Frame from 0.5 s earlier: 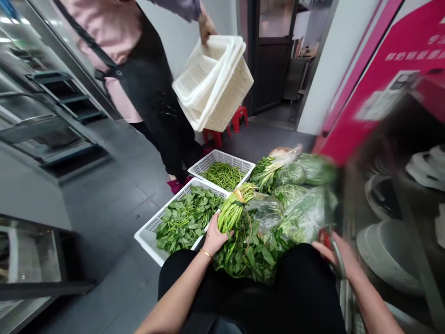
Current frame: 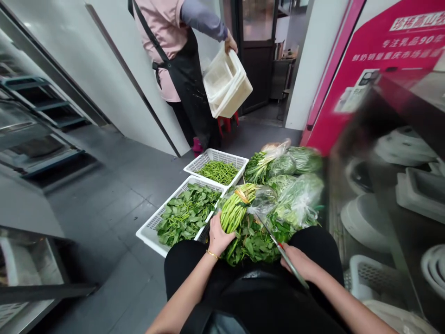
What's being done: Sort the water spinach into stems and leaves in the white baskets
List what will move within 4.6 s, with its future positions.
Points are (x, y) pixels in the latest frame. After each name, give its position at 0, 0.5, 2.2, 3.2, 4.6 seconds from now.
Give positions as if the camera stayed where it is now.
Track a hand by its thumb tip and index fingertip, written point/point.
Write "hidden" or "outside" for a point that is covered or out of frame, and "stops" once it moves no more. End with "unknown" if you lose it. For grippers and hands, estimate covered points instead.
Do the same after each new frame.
bunch of water spinach: (242, 227) (247, 226) (246, 241) (238, 233) (235, 235)
scissors with red and grey handles: (282, 250) (280, 242) (267, 245) (266, 230) (252, 236)
straw tie: (241, 196) (250, 200) (248, 220) (237, 214) (230, 217)
left hand: (231, 231)/(223, 212) (236, 233)/(228, 213) (250, 232)/(243, 222) (239, 224)/(238, 215) (235, 227)/(231, 216)
right hand: (280, 257)/(283, 260) (281, 252)/(283, 254) (266, 253)/(268, 258) (260, 237)/(262, 244) (249, 246)/(250, 251)

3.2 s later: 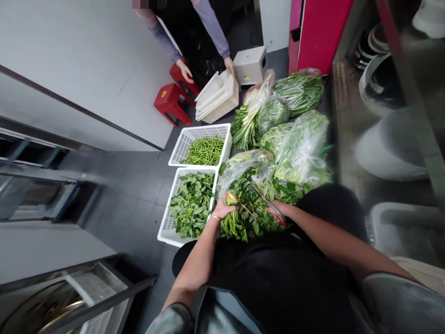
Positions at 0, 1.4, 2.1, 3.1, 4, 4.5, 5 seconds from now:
bunch of water spinach: (240, 216) (236, 222) (233, 219) (232, 221) (223, 205) (217, 204) (192, 217)
scissors with red and grey handles: (268, 204) (251, 220) (259, 210) (271, 203) (311, 158) stops
straw tie: (232, 198) (224, 206) (219, 203) hidden hidden (260, 128) hidden
left hand: (238, 208)/(234, 198) (232, 215)/(226, 203) (229, 210)/(222, 201) (221, 210)/(212, 200) (212, 205)/(206, 192) (208, 208)/(203, 193) (169, 214)/(161, 200)
right hand: (264, 212)/(268, 218) (252, 229)/(255, 234) (257, 223)/(262, 225) (259, 206)/(261, 205) (299, 151)/(298, 149) (264, 138)/(263, 140) (241, 172)/(242, 164)

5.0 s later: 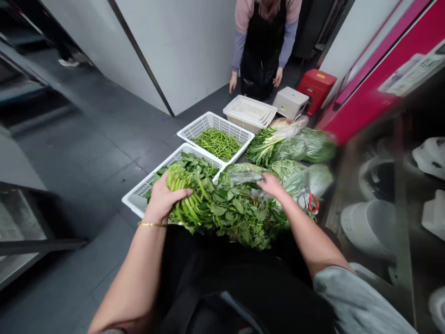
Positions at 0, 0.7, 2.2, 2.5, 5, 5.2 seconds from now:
bunch of water spinach: (209, 202) (244, 221) (247, 194) (240, 189) (223, 225) (214, 225)
left hand: (193, 189)/(184, 171) (258, 186)/(249, 174) unknown
right hand: (256, 183)/(258, 177) (242, 217)/(242, 205) (250, 177)/(252, 176) (245, 179)/(246, 177) (271, 203)/(275, 209) (323, 199)/(318, 209)

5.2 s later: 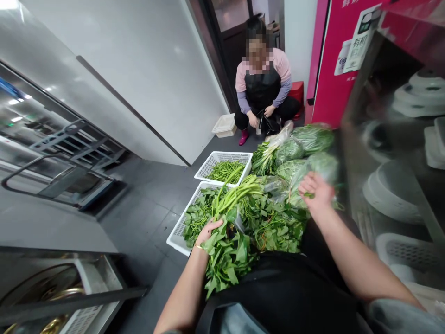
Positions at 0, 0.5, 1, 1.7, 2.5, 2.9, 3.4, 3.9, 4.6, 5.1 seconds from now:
bunch of water spinach: (228, 230) (227, 231) (230, 231) (233, 229) (235, 229) (238, 231) (237, 230) (243, 228) (234, 230) (243, 228)
left hand: (225, 222)/(229, 218) (223, 223)/(226, 220) (229, 225)/(229, 217) (233, 228)/(231, 217) (236, 229)/(234, 220) (241, 227)/(239, 217) (235, 221)/(234, 212) (229, 227)/(229, 214) (234, 226)/(231, 219) (245, 226)/(242, 215)
right hand: (300, 178)/(303, 188) (274, 182)/(278, 188) (270, 182)/(278, 192) (269, 162)/(270, 169) (257, 193)/(257, 189) (239, 186)/(246, 192) (271, 193)/(273, 190) (255, 201)/(257, 202) (263, 192)/(265, 200) (235, 211)/(239, 203)

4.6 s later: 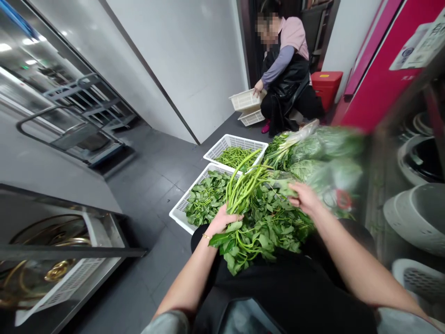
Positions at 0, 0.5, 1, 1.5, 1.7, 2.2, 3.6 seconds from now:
bunch of water spinach: (243, 221) (253, 221) (233, 221) (234, 223) (245, 221) (244, 220) (247, 225)
left hand: (244, 217)/(242, 209) (256, 220)/(253, 208) (235, 224)/(234, 215) (237, 226)/(236, 219) (242, 221)/(241, 202) (240, 224)/(241, 198) (246, 222)/(254, 211)
right hand: (279, 189)/(279, 197) (248, 202)/(253, 194) (296, 174)/(301, 178) (274, 178)/(279, 186) (279, 183)/(283, 190) (292, 185)/(294, 190) (270, 216)/(263, 216)

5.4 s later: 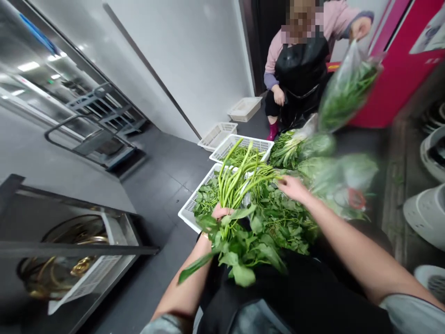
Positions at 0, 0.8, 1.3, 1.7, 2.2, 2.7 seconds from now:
bunch of water spinach: hidden (278, 202) (261, 207) (253, 201) (260, 204) (243, 193)
green onions in a clear plastic bag: (293, 142) (293, 142) (293, 142) (293, 142) (293, 142) (301, 151)
right hand: (272, 189)/(272, 184) (262, 189)/(262, 188) (258, 208)/(264, 200) (305, 156)/(294, 172) (295, 153)/(292, 159) (303, 151)/(302, 150)

